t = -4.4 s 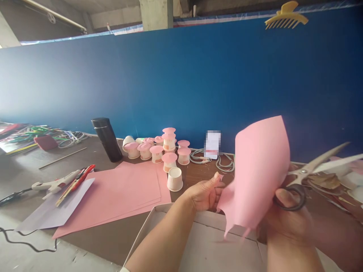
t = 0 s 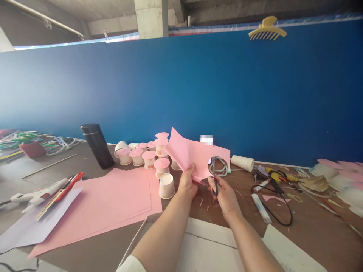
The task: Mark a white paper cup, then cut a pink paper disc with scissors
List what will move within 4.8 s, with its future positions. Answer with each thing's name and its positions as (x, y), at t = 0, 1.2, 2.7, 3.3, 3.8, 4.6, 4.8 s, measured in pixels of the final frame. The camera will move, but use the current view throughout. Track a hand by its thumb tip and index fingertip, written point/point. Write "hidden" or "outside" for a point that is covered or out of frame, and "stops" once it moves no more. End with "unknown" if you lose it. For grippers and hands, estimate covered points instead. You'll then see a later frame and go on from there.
pink paper sheet with cut-outs: (196, 156) (202, 161) (203, 161) (203, 160) stops
black-handled scissors: (215, 178) (222, 176) stops
left hand: (196, 164)/(194, 161) (204, 169)/(205, 166) (207, 170)/(209, 167) (207, 170)/(209, 167) (205, 169)/(205, 167) (204, 169)/(202, 166) (203, 168)/(201, 166)
right hand: (209, 178)/(208, 175) (218, 176)/(213, 170) (220, 175)/(215, 170) stops

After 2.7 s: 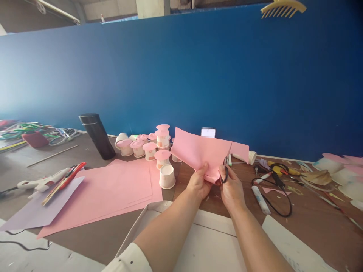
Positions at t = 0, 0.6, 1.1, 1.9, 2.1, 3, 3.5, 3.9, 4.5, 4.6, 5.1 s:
left hand: (208, 162)/(210, 159) (208, 161)/(211, 159) (206, 161)/(206, 158) (205, 160)/(203, 157) stops

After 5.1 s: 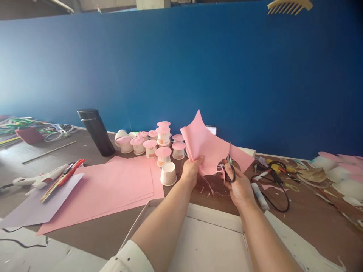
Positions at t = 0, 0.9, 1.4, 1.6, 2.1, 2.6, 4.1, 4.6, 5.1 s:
right hand: (226, 165)/(222, 162) (227, 164)/(224, 170) (227, 165)/(222, 167) (228, 164)/(224, 167) (230, 165)/(226, 168) (230, 166)/(226, 165) (232, 168)/(228, 169) (232, 167)/(228, 168) (231, 168)/(230, 172)

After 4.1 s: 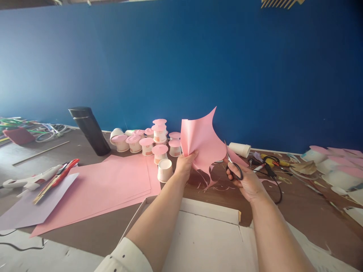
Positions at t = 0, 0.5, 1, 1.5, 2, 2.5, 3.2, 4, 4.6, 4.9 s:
right hand: (228, 163)/(224, 164) (228, 162)/(224, 163) (227, 163)/(226, 167) (228, 164)/(228, 170) stops

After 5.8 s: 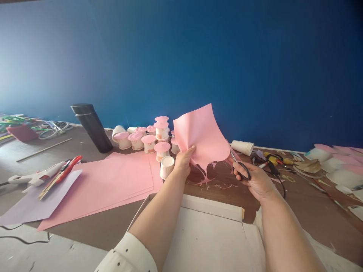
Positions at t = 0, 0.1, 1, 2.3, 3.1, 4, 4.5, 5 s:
black-handled scissors: (237, 162) (236, 162) (237, 162) (217, 168) (220, 161) stops
right hand: (233, 162)/(234, 170) (233, 163)/(232, 168) (235, 163)/(231, 164) (215, 159)/(212, 165) (217, 158)/(214, 162) (218, 159)/(215, 162) (217, 160)/(214, 161) (217, 160)/(213, 160)

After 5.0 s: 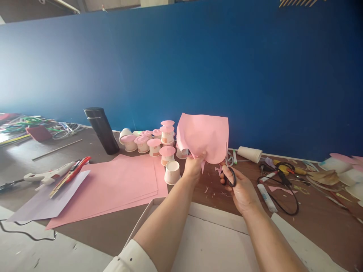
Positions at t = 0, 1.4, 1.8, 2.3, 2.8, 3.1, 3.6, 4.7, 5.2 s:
pink paper sheet with cut-outs: (204, 138) (204, 138) (205, 139) (205, 138) (205, 137) (205, 136) (205, 136) (206, 148) (206, 147)
left hand: (208, 150)/(204, 146) (207, 151)/(205, 146) (207, 150)/(204, 145) (208, 149)/(204, 145) (207, 149)/(204, 144) (207, 149)/(204, 144) (205, 149)/(203, 146) (200, 149)/(204, 150) (219, 156)/(225, 169)

